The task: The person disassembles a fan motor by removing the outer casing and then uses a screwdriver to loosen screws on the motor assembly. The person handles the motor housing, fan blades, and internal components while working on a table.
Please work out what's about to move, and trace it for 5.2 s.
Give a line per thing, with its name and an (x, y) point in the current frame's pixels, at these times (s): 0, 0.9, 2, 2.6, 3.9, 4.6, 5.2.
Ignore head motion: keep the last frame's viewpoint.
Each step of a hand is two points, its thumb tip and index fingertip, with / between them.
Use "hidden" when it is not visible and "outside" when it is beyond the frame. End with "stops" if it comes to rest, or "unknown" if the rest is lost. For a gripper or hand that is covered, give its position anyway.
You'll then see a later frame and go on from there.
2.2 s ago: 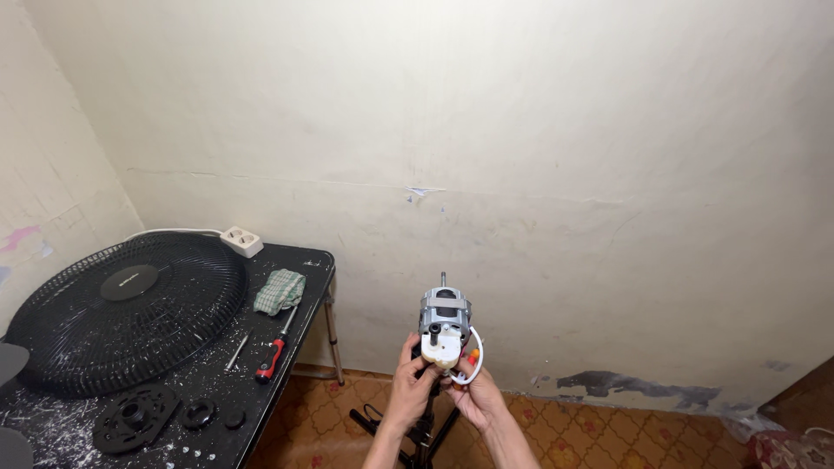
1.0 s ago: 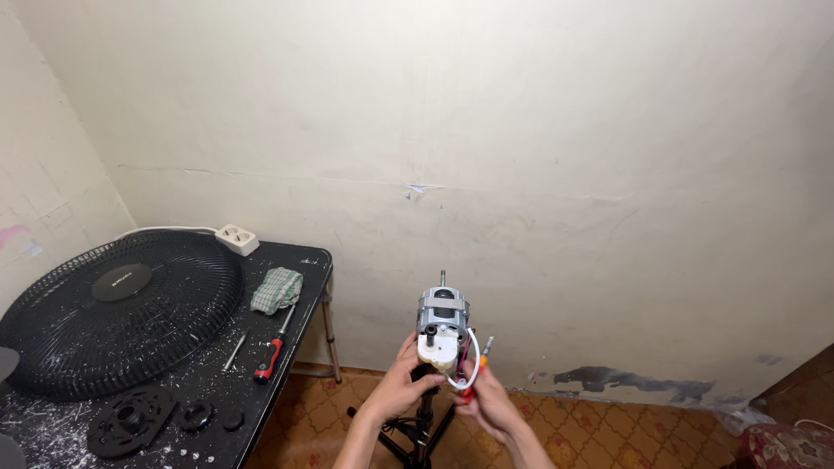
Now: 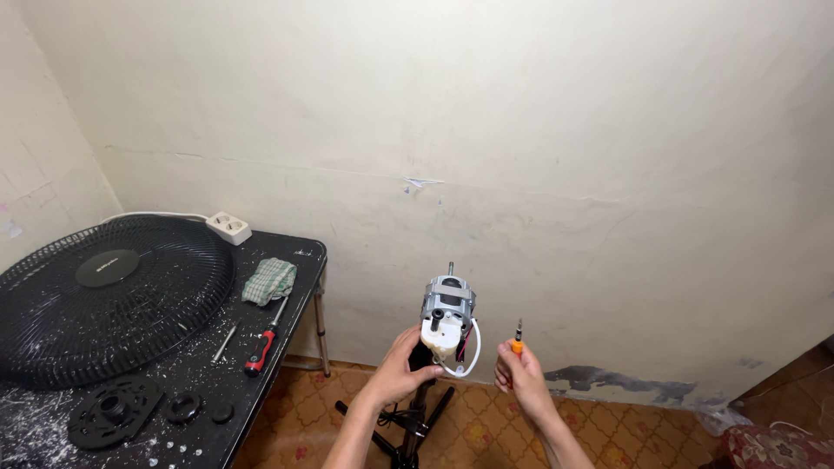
fan motor on black stand: (446, 314) (443, 321) (437, 319) (431, 316) (456, 309) (483, 310) (465, 327)
orange and red screwdriver: (516, 349) (483, 368) (495, 364) (484, 359) (530, 334) (535, 354) (520, 336)
left hand: (442, 372)/(431, 324) (455, 374)/(440, 345) (442, 372)/(397, 323) (425, 362)/(405, 314) (458, 366)/(426, 359) (475, 378)/(426, 343) (461, 394)/(440, 380)
right hand: (502, 348)/(502, 360) (473, 362)/(462, 366) (480, 357)/(474, 363) (474, 361)/(471, 343) (514, 333)/(519, 325) (514, 348)/(517, 339) (490, 357)/(511, 335)

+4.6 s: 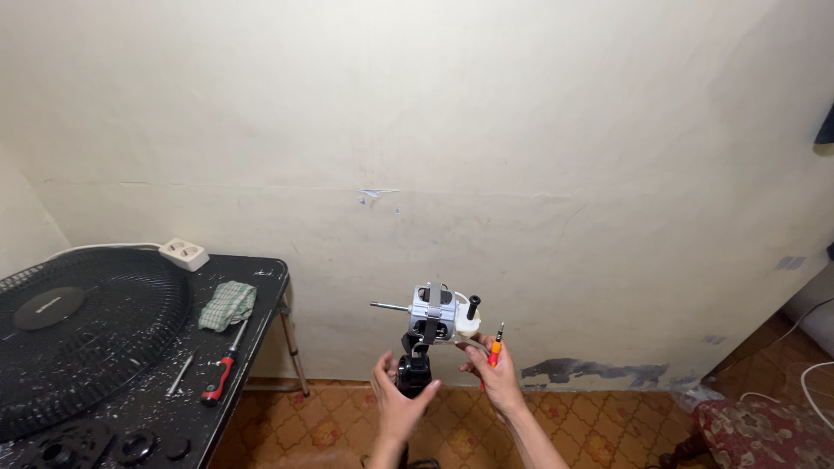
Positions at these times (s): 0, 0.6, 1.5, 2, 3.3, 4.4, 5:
fan motor on black stand: (440, 314) (419, 334) (402, 353) (400, 342) (448, 314) stops
orange and red screwdriver: (494, 353) (471, 338) (437, 385) (437, 354) (483, 326) (484, 333) (506, 356)
left hand: (436, 383)/(386, 353) (420, 402)/(400, 389) (425, 395)/(415, 356) (426, 410)/(412, 345) (461, 344)/(449, 324) (458, 346)/(449, 328) (470, 372)/(415, 308)
right hand: (472, 349)/(476, 339) (442, 361)/(463, 337) (391, 410)/(425, 375) (394, 387)/(428, 308) (442, 355)/(473, 291) (444, 359)/(470, 298) (506, 345)/(508, 332)

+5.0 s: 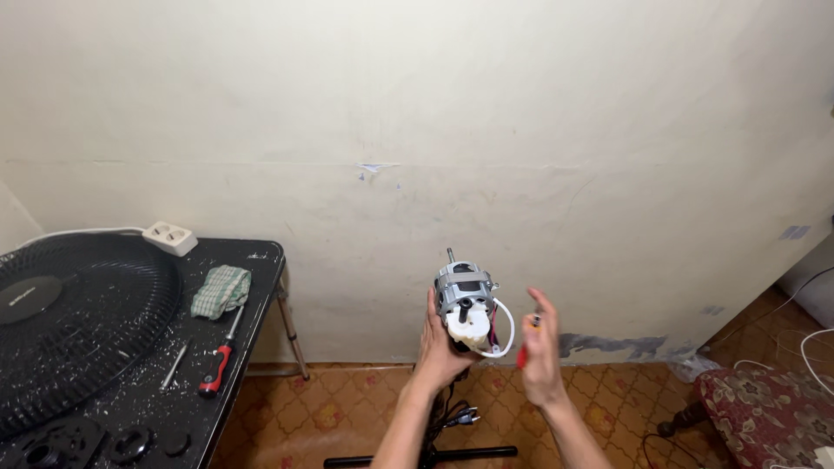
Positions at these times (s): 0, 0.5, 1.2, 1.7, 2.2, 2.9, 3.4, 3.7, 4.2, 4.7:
fan motor on black stand: (464, 298) (466, 303) (467, 300) (465, 299) (465, 280) (466, 285) (469, 287) stops
orange and red screwdriver: (528, 339) (526, 370) (510, 365) (532, 367) (539, 367) (534, 358) (513, 348) (514, 325) (508, 317) (508, 317)
left hand: (485, 355)/(424, 291) (490, 353)/(458, 277) (492, 354)/(455, 274) (476, 346)/(452, 266) (471, 338)/(452, 259) (468, 339)/(452, 269) (481, 337)/(457, 270) (490, 327)/(473, 276) (489, 329)/(484, 282) (493, 329)/(483, 282)
right hand: (528, 327)/(527, 313) (525, 367)/(511, 355) (515, 376)/(509, 347) (533, 376)/(534, 361) (553, 373)/(542, 364) (547, 377)/(538, 358) (527, 362)/(512, 345) (527, 333)/(510, 324) (520, 321)/(504, 316) (521, 321)/(503, 319)

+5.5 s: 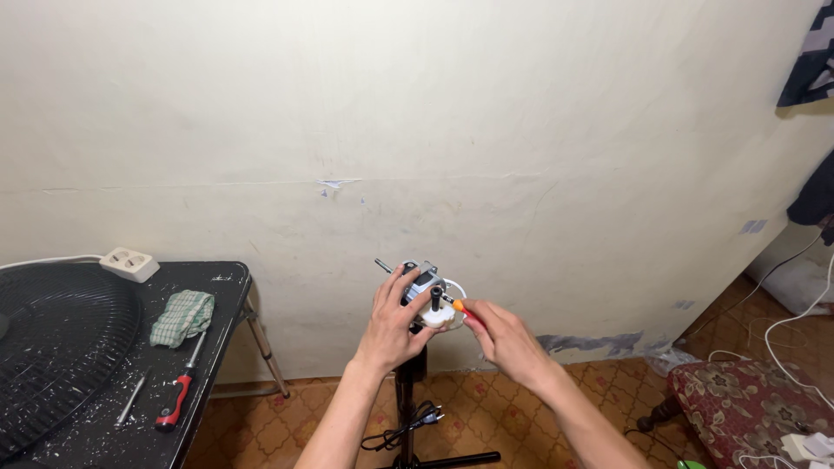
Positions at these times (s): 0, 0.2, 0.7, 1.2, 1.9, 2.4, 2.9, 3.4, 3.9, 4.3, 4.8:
fan motor on black stand: (425, 293) (428, 290) (435, 300) (441, 304) (441, 297) (438, 300) (439, 305) (434, 298) (438, 296) (441, 301) (442, 303)
orange and red screwdriver: (464, 310) (467, 304) (483, 315) (492, 315) (492, 300) (500, 298) (502, 301) (494, 311) (496, 313) (509, 347) (489, 346)
left hand: (436, 326)/(433, 289) (433, 323)/(436, 287) (445, 338)/(449, 282) (450, 333)/(449, 284) (457, 329)/(455, 277) (447, 334)/(457, 285) (449, 334)/(433, 277) (446, 329)/(423, 269) (449, 336)/(407, 272) (452, 340)/(413, 282) (457, 340)/(414, 281)
right hand: (467, 317)/(462, 301) (468, 313)/(471, 307) (486, 314)/(477, 329) (493, 302)/(494, 325) (494, 302)/(493, 298) (530, 278)/(510, 285) (516, 307)/(513, 293) (504, 321)/(496, 304) (498, 320)/(496, 305) (514, 353)/(503, 349) (493, 347)/(481, 353)

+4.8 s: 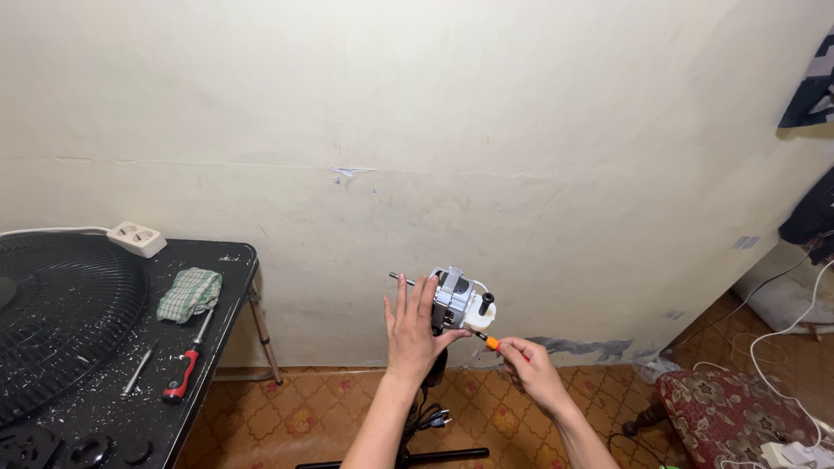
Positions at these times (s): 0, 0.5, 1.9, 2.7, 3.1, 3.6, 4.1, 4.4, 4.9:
fan motor on black stand: (456, 300) (456, 299) (455, 303) (444, 293) (445, 287) stops
orange and red screwdriver: (498, 345) (492, 343) (492, 347) (488, 336) (483, 332) (474, 335) (479, 337) (481, 325) (486, 322)
left hand: (468, 338)/(431, 277) (465, 334)/(430, 275) (464, 338)/(435, 283) (449, 333)/(421, 309) (427, 322)/(442, 325) (420, 308)/(443, 321) (433, 309)/(452, 319) (437, 306)/(458, 312) (437, 307)/(456, 312)
right hand: (502, 347)/(490, 352) (499, 341)/(485, 350) (486, 353)/(489, 350) (485, 339)/(483, 330) (480, 336)/(478, 330) (479, 337)/(467, 341) (488, 332)/(475, 349) (487, 329)/(479, 334) (484, 324)/(483, 322)

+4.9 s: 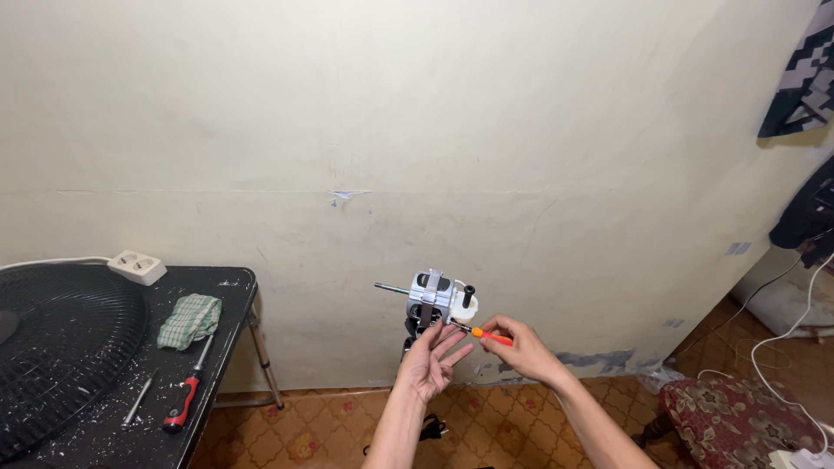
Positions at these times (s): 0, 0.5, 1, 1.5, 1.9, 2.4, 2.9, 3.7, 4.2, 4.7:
right hand: (482, 338)/(482, 335) (496, 332)/(491, 317) (505, 326)/(499, 324) (516, 324)/(507, 312) (515, 333)/(514, 320) (524, 342)/(517, 329) (519, 352)/(519, 339) stops

